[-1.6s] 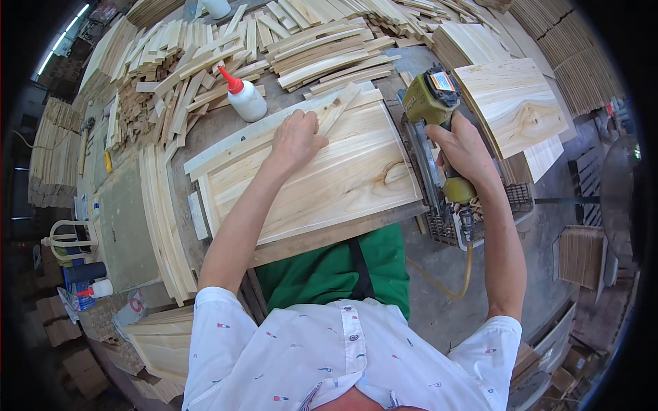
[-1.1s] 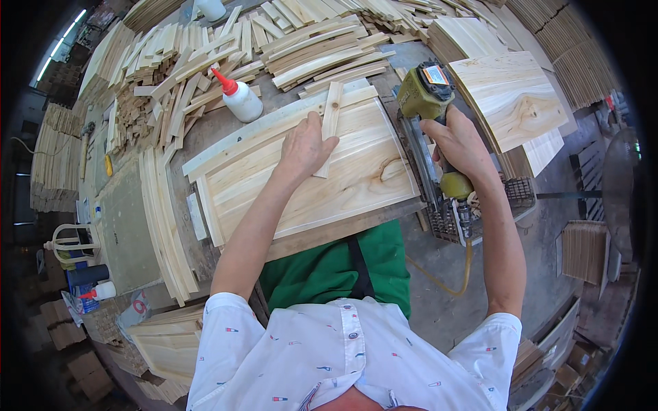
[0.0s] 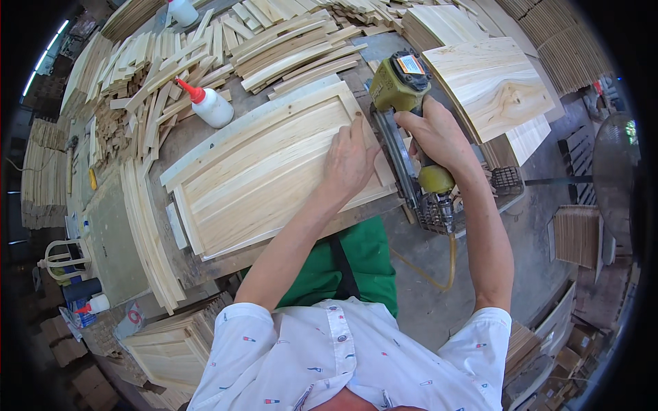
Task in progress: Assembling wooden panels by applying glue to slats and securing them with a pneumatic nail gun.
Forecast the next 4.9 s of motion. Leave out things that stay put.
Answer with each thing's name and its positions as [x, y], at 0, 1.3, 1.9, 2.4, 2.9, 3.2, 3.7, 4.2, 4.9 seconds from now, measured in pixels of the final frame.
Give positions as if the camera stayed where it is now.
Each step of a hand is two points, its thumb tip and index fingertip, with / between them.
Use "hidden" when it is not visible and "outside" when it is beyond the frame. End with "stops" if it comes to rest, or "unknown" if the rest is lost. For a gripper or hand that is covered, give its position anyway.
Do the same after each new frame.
olive-green pneumatic nail gun: [407, 115] [387, 109] [435, 188] [443, 181] [437, 189] [436, 187] [436, 190] [434, 194] [455, 209]
long wooden slat: hidden hidden hidden [135, 249] [135, 235] [134, 224] [123, 218] [196, 187] [294, 229]
left hand: [376, 154]/[355, 123] [388, 183]/[360, 134] [391, 183]/[365, 140] [279, 153]/[279, 141] [145, 216]/[134, 213] [141, 215]/[133, 216] [127, 222]/[128, 215] [168, 236]/[170, 223] [297, 235]/[302, 219]
right hand: [400, 115]/[408, 117] [382, 110]/[391, 113] [435, 192]/[442, 189] [442, 183]/[445, 178] [437, 188]/[440, 185] [438, 189]/[440, 186] [437, 194]/[440, 188] [432, 197]/[440, 196] [449, 218]/[454, 211]

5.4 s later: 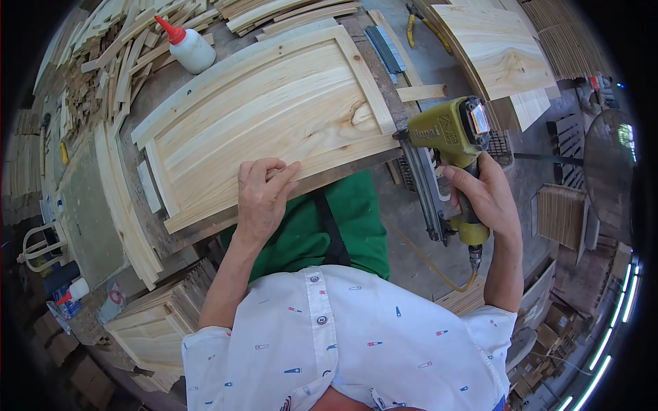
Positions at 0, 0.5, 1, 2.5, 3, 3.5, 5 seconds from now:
olive-green pneumatic nail gun: [452, 156] [450, 153] [440, 106] [422, 101] [163, 125] [146, 131] [257, 196]
long wooden slat: [285, 177] [286, 179] [274, 179] [258, 189] [251, 188] [249, 190] [254, 186]
left hand: [293, 185]/[296, 166] [293, 185]/[297, 165] [269, 196]/[258, 158] [192, 227]/[174, 186] [191, 229]/[173, 193] [194, 229]/[175, 192] [192, 224]/[161, 181]
right hand: [447, 168]/[451, 164] [447, 168]/[452, 161] [443, 95]/[443, 105] [433, 85]/[435, 98] [159, 139]/[180, 126] [138, 141]/[155, 130] [259, 225]/[272, 210]

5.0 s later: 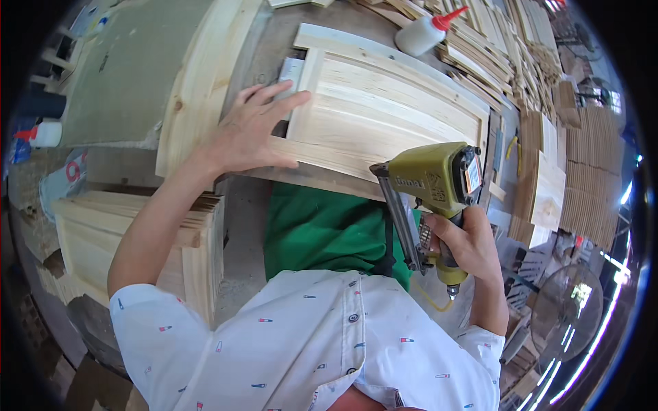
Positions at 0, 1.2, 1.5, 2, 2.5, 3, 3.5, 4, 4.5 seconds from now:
olive-green pneumatic nail gun: [434, 197] [476, 234] [470, 236] [488, 243] [496, 284] [487, 271] [487, 269] [488, 264] [492, 257]
long wooden slat: [360, 170] [356, 179] [357, 185] [371, 176] stops
left hand: [290, 160]/[310, 95] [272, 163]/[297, 93] [272, 166]/[296, 94] [338, 190]/[380, 145] [455, 276]/[466, 258] [450, 270]/[451, 253] [489, 171]/[493, 172] [492, 161]/[494, 161] [510, 211]/[509, 207]
right hand: [427, 220]/[429, 213] [470, 247]/[470, 244] [464, 254]/[464, 247] [486, 253]/[483, 250] [506, 289]/[500, 283] [496, 277]/[489, 271] [495, 278]/[489, 273] [495, 272]/[488, 267] [499, 263]/[492, 258]

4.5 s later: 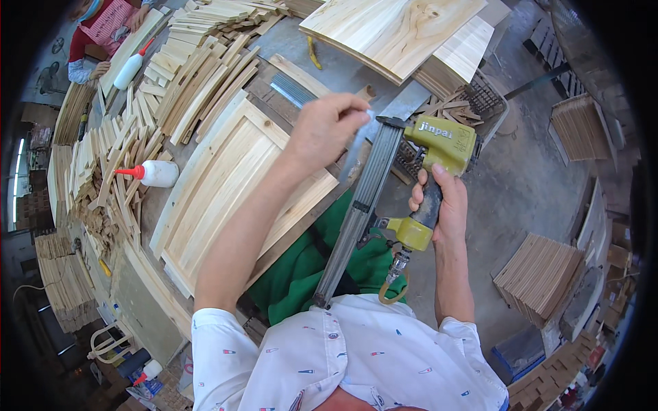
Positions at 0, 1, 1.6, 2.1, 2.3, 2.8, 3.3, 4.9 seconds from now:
olive-green pneumatic nail gun: [424, 170] [439, 183] [431, 182] [429, 183] [438, 180] [448, 173] [459, 161] [274, 248]
silver strip of nails: [356, 146] [366, 121] [367, 122] [367, 122] [367, 122] [367, 122] [367, 122] hidden
left hand: [361, 114]/[362, 109] [365, 80]/[365, 75] [385, 137]/[384, 122] [381, 162]/[376, 134] [362, 219]/[358, 192] [328, 274]/[329, 270] [325, 257]/[325, 251] [223, 295]/[188, 284]
right hand: [439, 165]/[430, 166] [452, 179]/[443, 177] [442, 177]/[435, 180] [441, 179]/[432, 179] [451, 175]/[441, 176] [467, 168]/[456, 167] [479, 156]/[466, 162] [263, 286]/[263, 274]

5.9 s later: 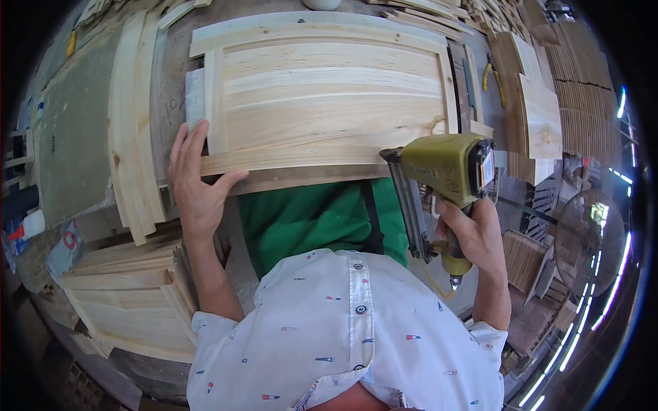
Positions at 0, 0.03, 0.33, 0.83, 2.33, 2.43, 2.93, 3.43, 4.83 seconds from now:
olive-green pneumatic nail gun: [442, 188] [444, 188] [449, 188] [500, 116] hidden hidden [479, 109] stops
short wooden slat: [449, 92] [449, 92] [449, 92] [449, 92] [448, 175] [407, 195] [183, 318] [185, 307] hidden
long wooden slat: [324, 156] [324, 156] [324, 156] [338, 152] [257, 181] [202, 238] [152, 374] [149, 361] hidden
wooden panel with slat frame: [331, 101] [331, 101] [331, 101] [337, 94] [284, 104] [220, 139] [136, 329] [135, 323] [135, 329]
plain knotty wooden board: [542, 117] [542, 117] [542, 117] [542, 117] hidden hidden hidden hidden [538, 134]
left hand: [242, 173]/[206, 122] [242, 174]/[206, 123] [237, 173]/[207, 125] [329, 173]/[335, 150] [319, 236]/[307, 196] [219, 283]/[195, 245] [134, 351]/[129, 346] [139, 341]/[132, 336] [508, 101]/[499, 74]
right hand: [436, 206]/[435, 201] [441, 204]/[441, 202] [448, 207]/[445, 204] [500, 121]/[509, 116] [472, 99]/[472, 77] [429, 87]/[423, 54] [159, 291]/[140, 270] [159, 279]/[146, 263] [503, 187]/[512, 177]

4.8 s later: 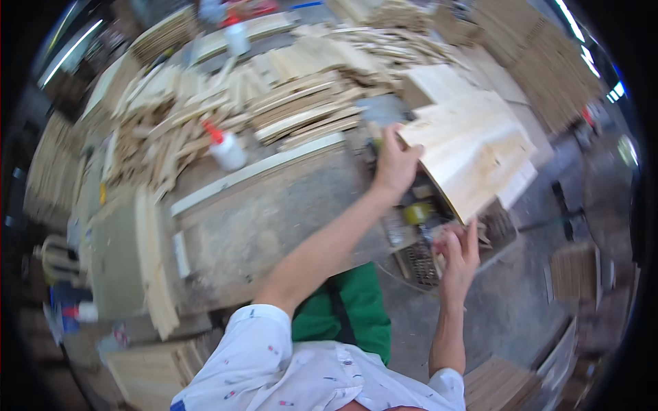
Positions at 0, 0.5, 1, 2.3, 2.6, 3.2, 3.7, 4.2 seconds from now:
plain knotty wooden board: [468, 152] [272, 253] [273, 234] [265, 228] [261, 228] [261, 227] [286, 215] [298, 208]
left hand: [420, 145]/[402, 126] [194, 263]/[189, 248] [195, 264]/[188, 246] [230, 268]/[217, 262] [228, 266]/[216, 262] [227, 267]/[217, 264] [219, 269]/[211, 261] [216, 280]/[208, 272]
right hand: [454, 235]/[469, 216] [398, 249]/[392, 239] [348, 253]/[340, 251] [373, 234]/[364, 241] [370, 231]/[363, 238] [370, 235]/[364, 242] [352, 250]/[344, 259] [350, 259]/[340, 270]

